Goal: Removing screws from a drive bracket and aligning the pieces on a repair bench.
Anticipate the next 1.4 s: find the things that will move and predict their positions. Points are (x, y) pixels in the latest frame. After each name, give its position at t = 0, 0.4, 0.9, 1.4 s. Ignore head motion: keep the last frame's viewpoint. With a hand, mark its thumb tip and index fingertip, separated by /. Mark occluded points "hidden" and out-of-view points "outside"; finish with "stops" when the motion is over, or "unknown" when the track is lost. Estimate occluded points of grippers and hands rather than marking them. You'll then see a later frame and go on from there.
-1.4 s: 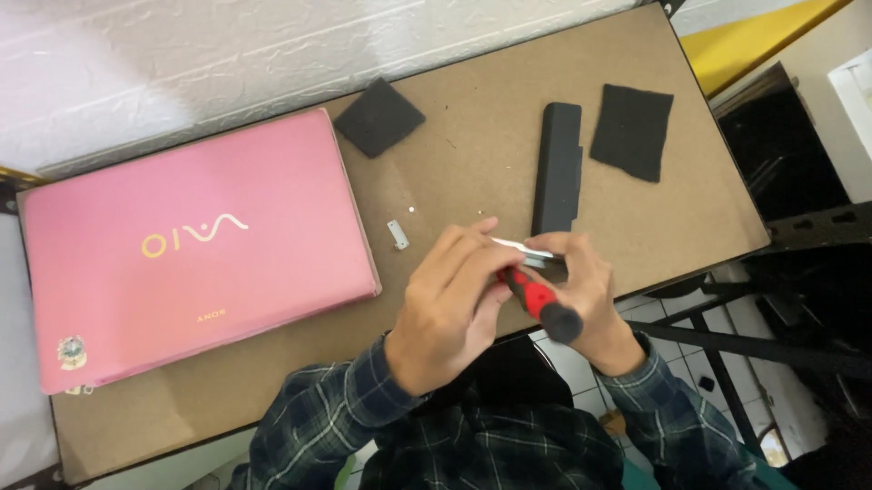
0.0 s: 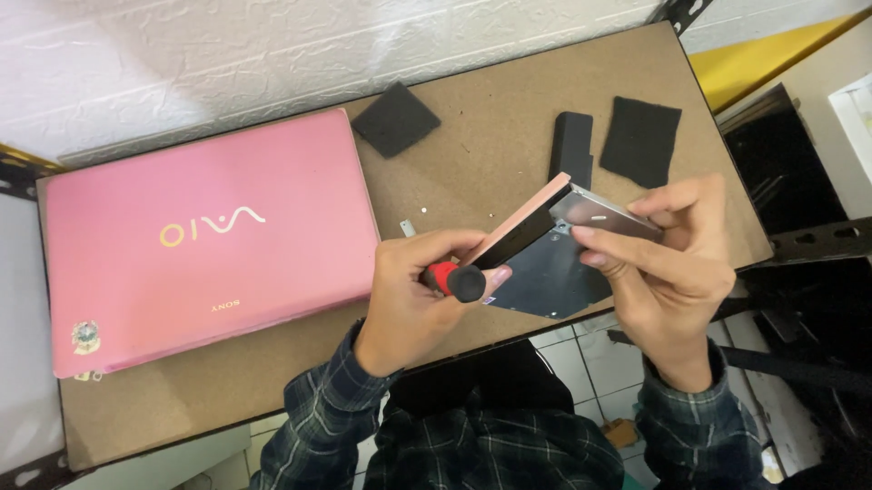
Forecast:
red and black screwdriver: (447, 279) (438, 260) (457, 154) (476, 225)
silver optical drive with pink bezel: (556, 252) (546, 257) (578, 216) (592, 210)
left hand: (507, 271)/(502, 258) (496, 260)/(495, 255) (489, 194)/(471, 179) (433, 259)/(457, 242)
right hand: (585, 243)/(583, 231) (574, 240)/(576, 213) (626, 203)/(628, 167) (640, 200)/(656, 156)

